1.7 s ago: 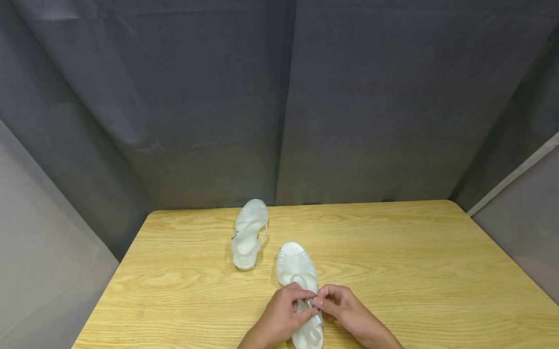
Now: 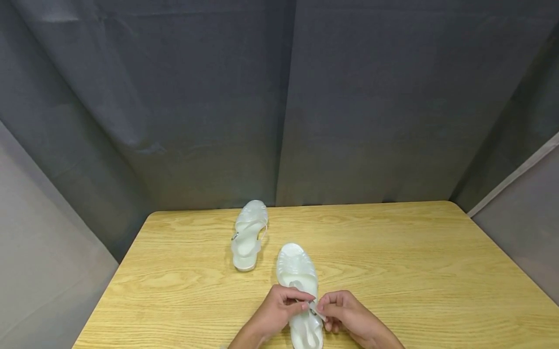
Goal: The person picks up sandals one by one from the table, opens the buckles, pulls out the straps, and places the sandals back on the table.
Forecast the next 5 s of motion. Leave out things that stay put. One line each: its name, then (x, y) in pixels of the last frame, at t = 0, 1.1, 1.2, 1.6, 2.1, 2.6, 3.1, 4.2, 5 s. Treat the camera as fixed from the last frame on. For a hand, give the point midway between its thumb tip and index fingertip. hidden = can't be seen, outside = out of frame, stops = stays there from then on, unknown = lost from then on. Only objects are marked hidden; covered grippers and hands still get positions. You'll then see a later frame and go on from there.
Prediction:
left hand: (320, 298) (321, 296) (321, 296) (321, 296) (321, 296) (322, 296) (325, 296) (324, 307) (296, 287)
right hand: (324, 307) (326, 311) (325, 309) (323, 307) (325, 308) (323, 307) (323, 298) (316, 282) (321, 285)

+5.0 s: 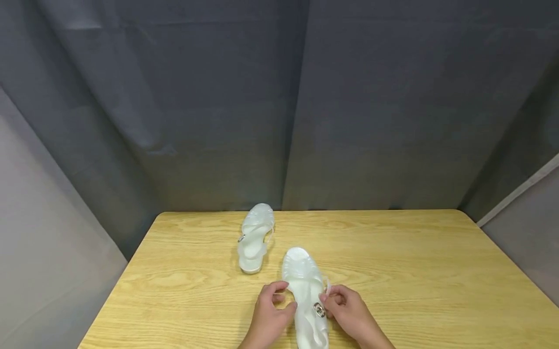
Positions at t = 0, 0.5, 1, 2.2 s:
translucent white sandal: (307, 297) (307, 296) (311, 274) (312, 241)
left hand: (301, 291) (307, 308) (310, 278) (311, 244)
right hand: (326, 290) (327, 302) (328, 277) (333, 245)

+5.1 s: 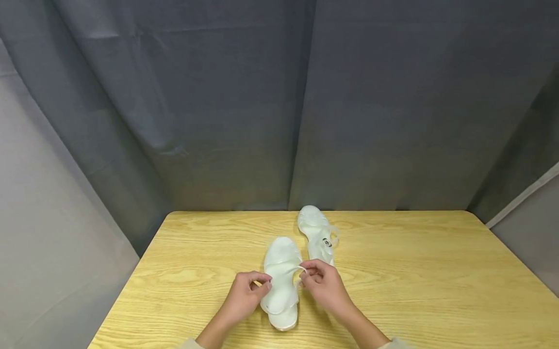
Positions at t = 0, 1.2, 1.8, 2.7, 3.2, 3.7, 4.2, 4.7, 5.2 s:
translucent white sandal: (282, 282) (289, 294) stops
left hand: (281, 279) (279, 307) (278, 309) (279, 305) (280, 305) (282, 304) (279, 307) (281, 305) (286, 304)
right hand: (308, 268) (283, 280) (283, 299) (282, 303) (282, 303) (281, 304) (282, 302) stops

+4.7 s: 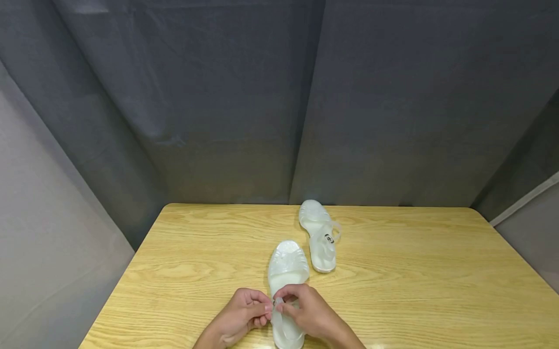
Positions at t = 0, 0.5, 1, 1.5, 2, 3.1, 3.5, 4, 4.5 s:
right hand: (283, 302) (284, 298) (283, 296) (285, 290) (286, 290) (293, 297) stops

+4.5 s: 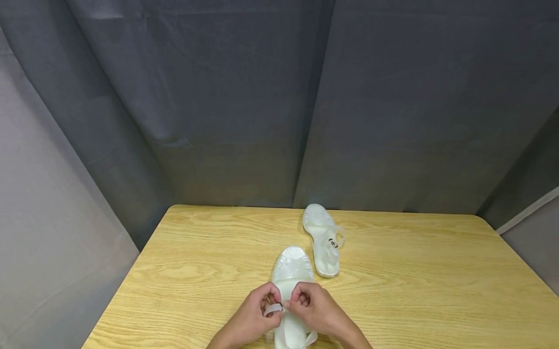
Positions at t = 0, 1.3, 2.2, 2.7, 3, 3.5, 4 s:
right hand: (297, 301) (294, 302) (296, 300) (296, 298) (299, 296) (307, 275) (321, 286)

